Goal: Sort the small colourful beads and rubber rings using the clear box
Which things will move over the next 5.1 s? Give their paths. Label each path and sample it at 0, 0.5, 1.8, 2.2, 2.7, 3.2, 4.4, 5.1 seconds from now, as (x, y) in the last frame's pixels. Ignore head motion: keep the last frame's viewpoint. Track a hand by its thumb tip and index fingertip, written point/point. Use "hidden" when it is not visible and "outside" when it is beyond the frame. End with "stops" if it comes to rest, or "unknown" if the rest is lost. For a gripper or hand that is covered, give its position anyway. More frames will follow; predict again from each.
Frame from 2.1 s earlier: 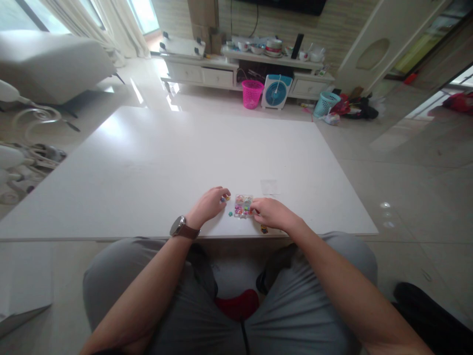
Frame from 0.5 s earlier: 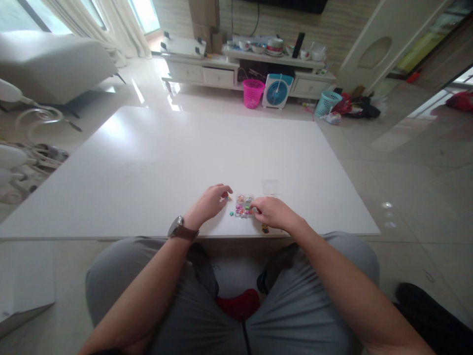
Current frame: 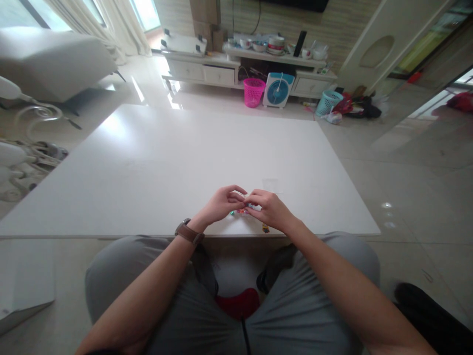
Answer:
green bead: (232, 213) (232, 213) (232, 213) (232, 208) hidden hidden (248, 207) (248, 207)
left hand: (249, 205)/(247, 197) (241, 199)/(242, 196) (233, 214)/(237, 196) (227, 208)/(233, 207) (230, 208)/(231, 210) (242, 205)/(242, 206) (246, 204)/(245, 199) (243, 202)/(243, 199)
right hand: (245, 208)/(242, 208) (255, 208)/(253, 209) (255, 209)/(253, 209) (255, 208)/(254, 210) (262, 205)/(259, 207) (255, 209)/(251, 207) (252, 206)/(248, 205) (256, 207)/(253, 206)

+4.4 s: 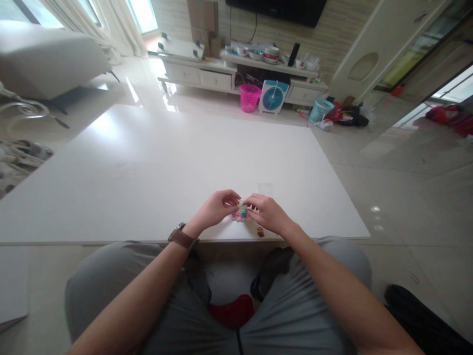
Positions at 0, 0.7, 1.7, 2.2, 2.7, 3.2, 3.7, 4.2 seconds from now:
clear plastic lid: (265, 189) (265, 189) (260, 188) (243, 199) (247, 197) (242, 207) (239, 209) (237, 208)
left hand: (242, 208)/(241, 203) (238, 206)/(238, 203) (242, 218)/(243, 190) (239, 209)/(243, 186) (236, 224)/(237, 192) (239, 219)/(238, 194) (232, 218)/(233, 210) (234, 220)/(236, 208)
right hand: (247, 210)/(243, 209) (251, 211)/(249, 210) (257, 196)/(262, 179) (246, 211)/(244, 190) (250, 205)/(252, 188) (242, 218)/(239, 202) (240, 220)/(235, 203) (241, 220)/(235, 204)

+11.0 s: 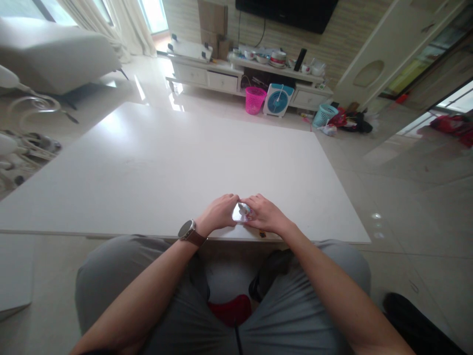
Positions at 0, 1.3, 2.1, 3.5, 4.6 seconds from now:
clear plastic compartment box of beads and rings: (242, 212) (243, 213) (243, 213) (253, 185) (272, 182)
clear plastic lid: (242, 211) (243, 211) (243, 211) (253, 183) (273, 176)
green bead: hidden hidden hidden (250, 180) (268, 182)
yellow bead: hidden hidden hidden (244, 179) (262, 182)
left hand: (237, 219)/(238, 208) (236, 220)/(237, 209) (236, 220)/(238, 209) (248, 188)/(242, 175) (258, 193)/(261, 175)
right hand: (244, 220)/(239, 205) (245, 220)/(239, 203) (245, 222)/(240, 203) (260, 191)/(269, 181) (283, 189)/(284, 172)

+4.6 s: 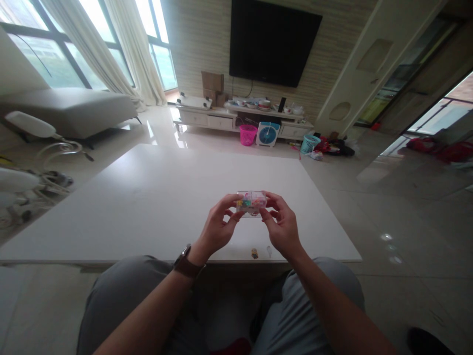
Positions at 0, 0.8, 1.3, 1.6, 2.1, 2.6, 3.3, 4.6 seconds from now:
clear plastic compartment box of beads and rings: (251, 203) (251, 208) (250, 207) (251, 212) (251, 219) (245, 218) (247, 222) (248, 221)
clear plastic lid: (251, 198) (251, 205) (250, 205) (250, 210) (251, 218) (245, 217) (247, 221) (248, 220)
green bead: (248, 203) hidden hidden hidden (252, 214) (246, 212) (248, 215) (248, 215)
left hand: (241, 212)/(242, 198) (237, 213)/(249, 203) (243, 217)/(248, 203) (241, 221)/(249, 205) (250, 213)/(254, 213) (245, 205)/(245, 215) (247, 208)/(247, 218) (246, 208)/(250, 215)
right hand: (259, 208)/(260, 195) (259, 216)/(256, 213) (260, 216)/(257, 214) (262, 212)/(258, 212) (260, 205)/(262, 209) (256, 209)/(259, 204) (257, 205)/(256, 212) (257, 205)/(258, 212)

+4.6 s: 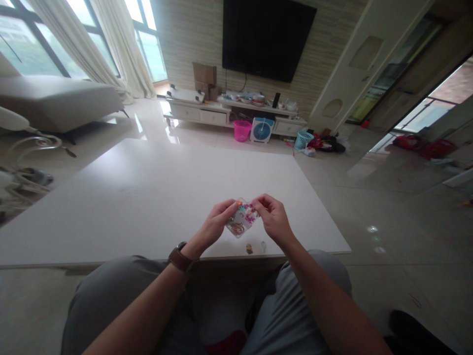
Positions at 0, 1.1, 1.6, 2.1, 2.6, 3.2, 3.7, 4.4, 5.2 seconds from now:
clear plastic compartment box of beads and rings: (242, 218) (237, 210) (235, 214) (234, 225) (233, 229) (233, 228) (233, 228) stops
clear plastic lid: (242, 217) (238, 208) (235, 212) (234, 223) (233, 227) (233, 227) (234, 228) (234, 225) (233, 217)
left hand: (240, 204)/(244, 212) (229, 197)/(239, 190) (225, 204)/(233, 198) (231, 237)/(237, 214) (230, 239)/(234, 222) (230, 239)/(232, 224) (230, 239)/(232, 224) (229, 239)/(235, 217) (237, 229)/(235, 209)
right hand: (251, 201)/(252, 209) (245, 207)/(247, 197) (236, 226)/(236, 203) (239, 235)/(233, 217) (238, 237)/(232, 221) (238, 237)/(233, 221) (236, 238)/(233, 221) (238, 236)/(233, 218) (232, 230)/(231, 208)

